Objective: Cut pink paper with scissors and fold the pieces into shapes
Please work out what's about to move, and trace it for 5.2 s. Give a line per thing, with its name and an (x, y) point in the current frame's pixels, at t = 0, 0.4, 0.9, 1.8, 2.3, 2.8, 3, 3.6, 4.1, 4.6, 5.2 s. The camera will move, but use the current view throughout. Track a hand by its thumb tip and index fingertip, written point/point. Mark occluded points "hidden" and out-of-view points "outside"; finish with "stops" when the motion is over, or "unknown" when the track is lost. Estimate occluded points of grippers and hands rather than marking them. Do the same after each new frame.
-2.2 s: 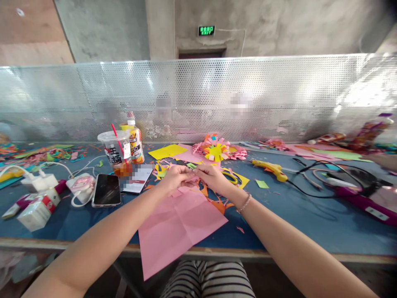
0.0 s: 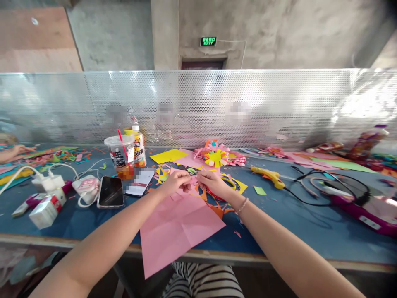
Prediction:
small pink paper square: hidden hidden (183, 190) (182, 181) (176, 172) (190, 172) (190, 172) (193, 170) (193, 170) (190, 174) (188, 172)
left hand: (193, 177)/(190, 184) (195, 177)/(190, 184) (188, 173)/(184, 180) (189, 196)/(187, 184) (175, 171)/(176, 162) (186, 173)/(188, 170) (181, 165)/(189, 167) (184, 169)/(184, 169) (184, 168)/(185, 168) (183, 172)/(184, 166) (186, 171)/(187, 167)
right hand: (195, 176)/(201, 185) (195, 176)/(200, 185) (196, 173)/(201, 182) (207, 175)/(203, 174) (200, 179)/(197, 182) (196, 174)/(196, 176) (199, 173)/(199, 175) (201, 170)/(201, 169) (200, 171)/(196, 165) (201, 175)/(199, 172) (195, 177)/(194, 174)

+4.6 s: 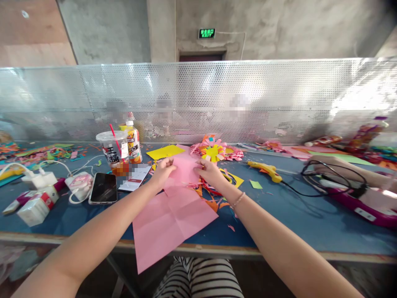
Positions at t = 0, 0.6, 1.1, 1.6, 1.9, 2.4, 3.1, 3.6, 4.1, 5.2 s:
small pink paper square: (185, 169) (184, 167) (187, 171) (185, 172) (187, 172) (188, 172) (187, 172) (185, 175) (181, 175) (181, 176)
left hand: (178, 167)/(179, 161) (181, 166)/(182, 162) (179, 163)/(181, 165) (175, 160)/(177, 163) (181, 166)/(185, 165) (186, 169)/(185, 163) (181, 165)/(180, 163) (178, 162)/(180, 163) stops
right hand: (196, 170)/(195, 167) (190, 172)/(190, 169) (194, 168)/(190, 166) (193, 169)/(189, 163) (193, 169)/(190, 158) (190, 172)/(183, 173) (192, 166)/(193, 169) (192, 171)/(182, 162) (188, 176)/(177, 170) (191, 177)/(177, 167)

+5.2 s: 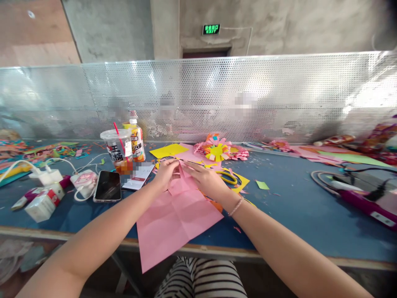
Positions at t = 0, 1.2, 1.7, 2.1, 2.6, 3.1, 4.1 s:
small pink paper square: (185, 175) (189, 177) (190, 178) (191, 178) (193, 183) (194, 182) (197, 178)
left hand: (182, 163)/(184, 163) (185, 162)/(187, 164) (188, 165)/(187, 163) (187, 165)/(187, 163) (194, 172)/(194, 171) (194, 172)/(195, 173) (195, 175)/(191, 178)
right hand: (195, 177)/(181, 166) (188, 171)/(193, 177) (188, 171)/(192, 176) (187, 172)/(192, 177) (192, 166)/(191, 168) (193, 166)/(194, 168) (197, 161)/(199, 167)

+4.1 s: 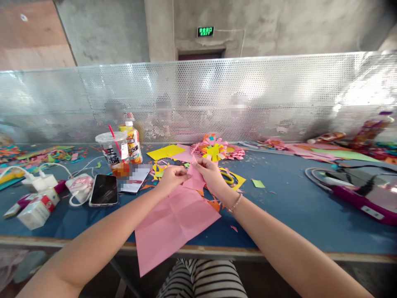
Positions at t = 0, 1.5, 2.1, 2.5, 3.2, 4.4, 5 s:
small pink paper square: (194, 179) (194, 178) (195, 180) (193, 181) (193, 174) (186, 168) (193, 161)
left hand: (192, 176)/(188, 179) (191, 175)/(189, 181) (192, 177)/(190, 181) (190, 174)/(186, 180) (190, 173)/(186, 178) (185, 169)/(184, 171) (186, 167)/(183, 179)
right hand: (193, 162)/(196, 167) (199, 158)/(200, 165) (192, 163)/(196, 169) (190, 165)/(192, 170) (191, 165)/(194, 169) (193, 167)/(194, 168) (201, 158)/(200, 160)

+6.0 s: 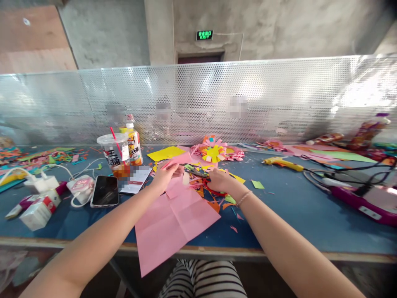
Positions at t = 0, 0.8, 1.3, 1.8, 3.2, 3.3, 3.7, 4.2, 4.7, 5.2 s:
small pink paper square: (178, 161) (182, 160) (169, 155) (170, 153) (175, 156) stops
red-handled scissors: (209, 187) (210, 182) (203, 168) (201, 168) (196, 174) stops
left hand: (180, 164)/(181, 164) (180, 167)/(178, 155) (170, 162)/(169, 158) (171, 159)/(171, 160) (178, 163)/(175, 163) stops
right hand: (210, 182)/(211, 179) (218, 182)/(217, 178) (200, 169)/(203, 166) (195, 170)/(199, 170) (190, 176)/(192, 181) (190, 175)/(192, 181) (190, 175)/(198, 182) (189, 177)/(197, 182) (192, 176)/(190, 180) (190, 177)/(194, 182)

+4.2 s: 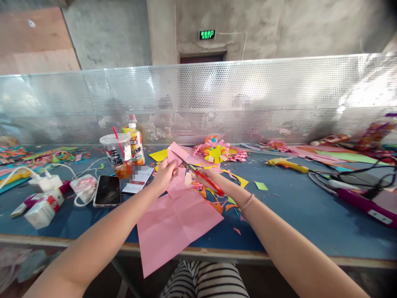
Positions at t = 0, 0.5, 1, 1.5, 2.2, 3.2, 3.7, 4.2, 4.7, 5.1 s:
small pink paper square: (177, 156) (179, 157) (179, 157) (178, 156) (180, 158) (183, 161) (183, 165) (184, 166) (185, 169) (184, 171)
red-handled scissors: (198, 174) (199, 174) (198, 174) (197, 174) (198, 174) (197, 173) (199, 172) (197, 172) (198, 171) (202, 167)
left hand: (179, 161)/(174, 164) (180, 162)/(175, 165) (180, 162)/(176, 165) (181, 161)/(177, 164) (183, 163)/(180, 166) (185, 166)/(183, 168) (185, 164)/(185, 169) stops
right hand: (191, 178)/(199, 183) (194, 177)/(193, 181) (192, 178)/(197, 183) (192, 177)/(198, 184) (191, 176)/(198, 183) (189, 174)/(197, 182) (195, 175)/(199, 182) (188, 175)/(197, 182) (194, 172)/(199, 182) (197, 168)/(197, 177)

